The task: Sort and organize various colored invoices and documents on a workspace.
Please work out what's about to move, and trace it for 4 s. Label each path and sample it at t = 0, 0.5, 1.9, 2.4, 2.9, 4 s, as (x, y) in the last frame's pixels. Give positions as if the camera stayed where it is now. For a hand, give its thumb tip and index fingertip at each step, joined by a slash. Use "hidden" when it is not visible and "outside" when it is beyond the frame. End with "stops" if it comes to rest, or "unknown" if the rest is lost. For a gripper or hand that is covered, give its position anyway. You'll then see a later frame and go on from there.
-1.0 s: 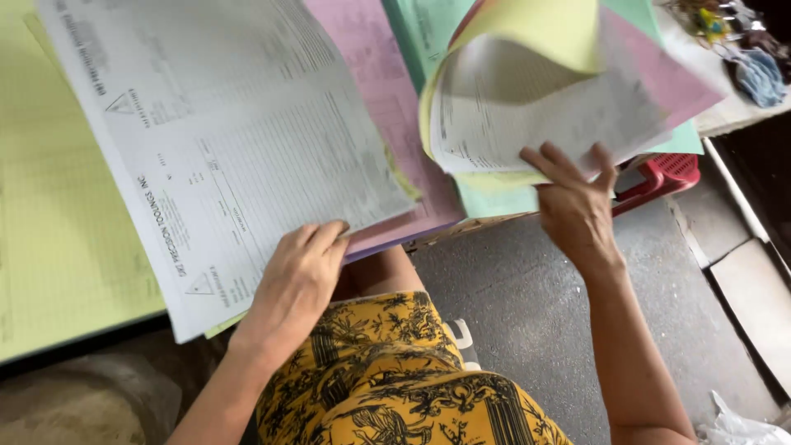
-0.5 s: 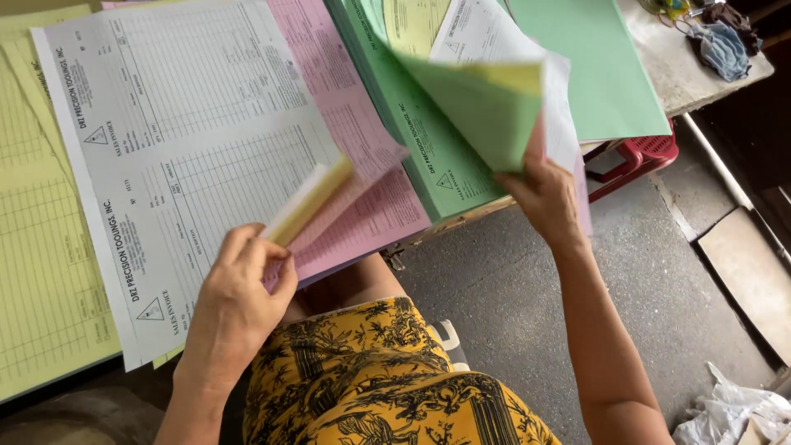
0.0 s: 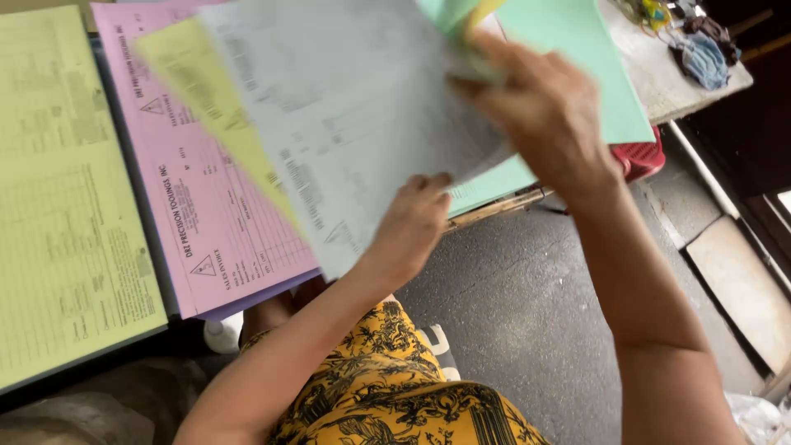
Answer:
bundle of multicolored invoices: (470, 17) (426, 71) outside outside hidden (167, 65)
white invoice with colored copies: (346, 124) (376, 163) hidden hidden hidden hidden
left hand: (437, 210)/(445, 199) (479, 193)/(473, 195) outside outside outside outside
right hand: (476, 100)/(480, 91) (511, 161)/(477, 152) outside outside unknown

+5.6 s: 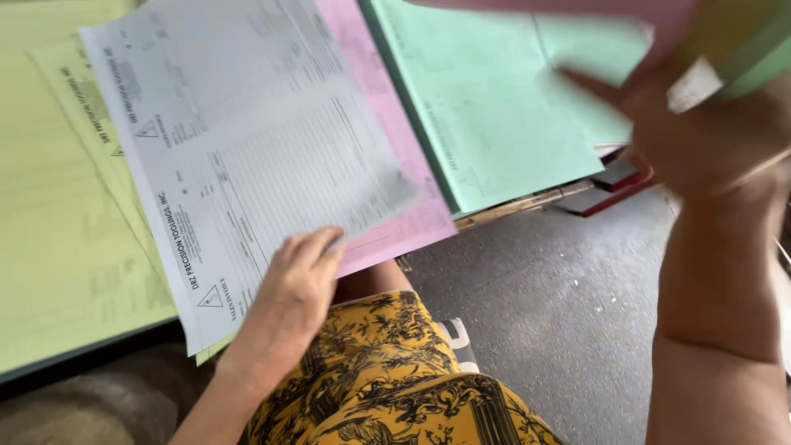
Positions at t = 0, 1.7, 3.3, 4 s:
bundle of multicolored invoices: (704, 37) (537, 44) (434, 71) (406, 145)
white invoice with colored copies: (247, 155) (415, 168) hidden hidden
left hand: (338, 280)/(341, 247) (476, 212)/(476, 201) outside (280, 87)/(278, 60)
right hand: (623, 80)/(626, 58) (537, 126)/(540, 102) unknown

